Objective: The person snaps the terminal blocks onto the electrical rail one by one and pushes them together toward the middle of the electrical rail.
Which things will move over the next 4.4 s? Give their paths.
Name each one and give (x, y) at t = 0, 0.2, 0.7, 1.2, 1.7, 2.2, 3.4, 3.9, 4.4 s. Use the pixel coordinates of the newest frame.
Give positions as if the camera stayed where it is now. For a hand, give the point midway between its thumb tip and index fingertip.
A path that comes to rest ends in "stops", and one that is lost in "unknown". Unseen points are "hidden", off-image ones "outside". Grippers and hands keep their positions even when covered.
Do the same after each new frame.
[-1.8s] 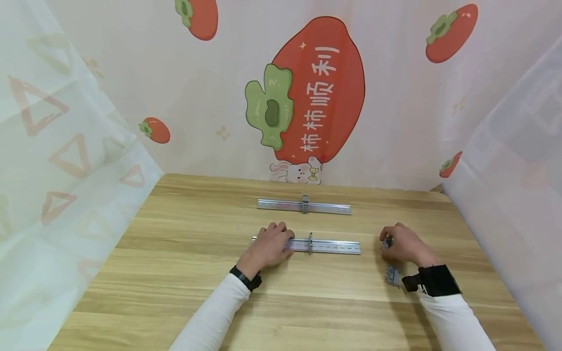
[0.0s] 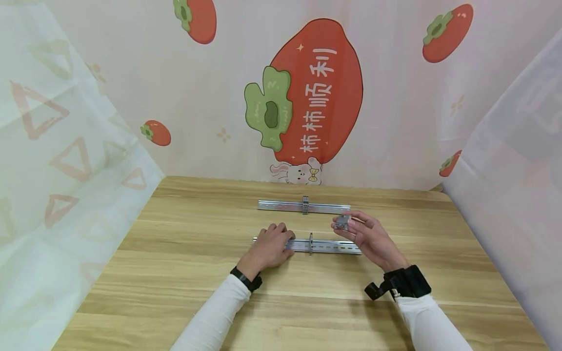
gray terminal block: (342, 222) (340, 223) (338, 224) (331, 230) (326, 236) (321, 238) stops
right hand: (341, 221) (340, 222) (338, 225) (330, 231) (322, 237) (317, 239) (317, 248) stops

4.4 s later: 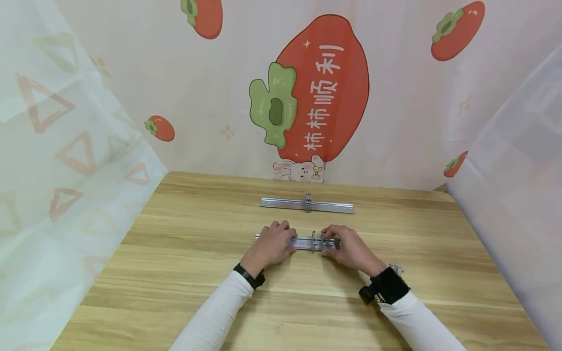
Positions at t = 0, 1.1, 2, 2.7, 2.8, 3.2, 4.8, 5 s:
gray terminal block: (397, 271) (397, 271) (392, 262) (344, 229) (339, 225) (342, 218) (333, 236) (332, 237)
right hand: (319, 249) (379, 270) (384, 270) (337, 228) (335, 221) (341, 213) (328, 234) (327, 236)

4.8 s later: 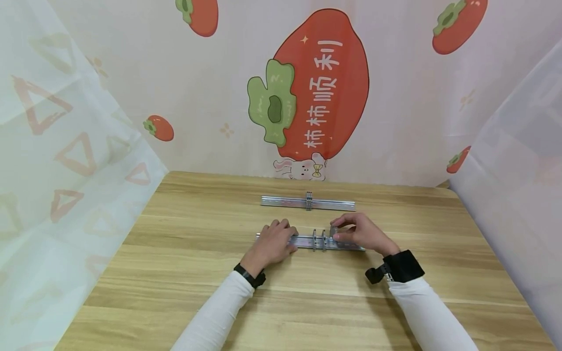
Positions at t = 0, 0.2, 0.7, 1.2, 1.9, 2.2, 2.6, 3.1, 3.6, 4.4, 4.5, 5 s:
gray terminal block: (334, 234) (333, 235) (333, 239) (333, 240) (333, 241) (333, 241) (333, 240) (333, 240) (333, 240) (317, 239) stops
left hand: (294, 243) (294, 243) (293, 243) (294, 244) (294, 244) (294, 244) (294, 243) (303, 243) stops
right hand: (329, 233) (328, 235) (329, 240) (330, 245) (329, 248) (330, 247) (333, 245) (333, 246) (330, 246) (314, 245) stops

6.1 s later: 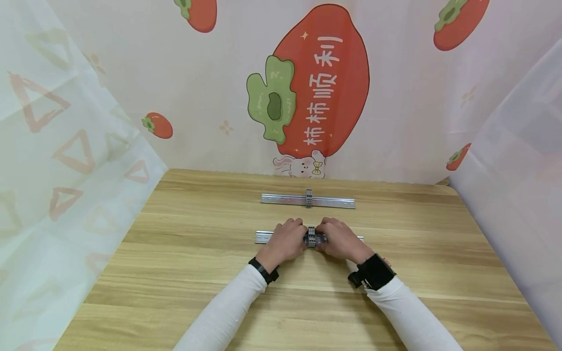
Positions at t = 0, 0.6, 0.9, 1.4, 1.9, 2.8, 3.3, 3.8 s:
silver metal DIN rail: (310, 240) (310, 240) (310, 239) (310, 237) (309, 222) stops
gray terminal block: (309, 237) (309, 236) (310, 236) (309, 234) (308, 221) stops
gray terminal block: (312, 237) (311, 236) (312, 236) (312, 234) (310, 221) stops
gray terminal block: (314, 237) (314, 236) (314, 236) (313, 234) (312, 221) stops
left hand: (302, 242) (296, 242) (275, 241) (255, 239) (256, 224) stops
right hand: (312, 243) (322, 242) (344, 245) (357, 242) (354, 227) stops

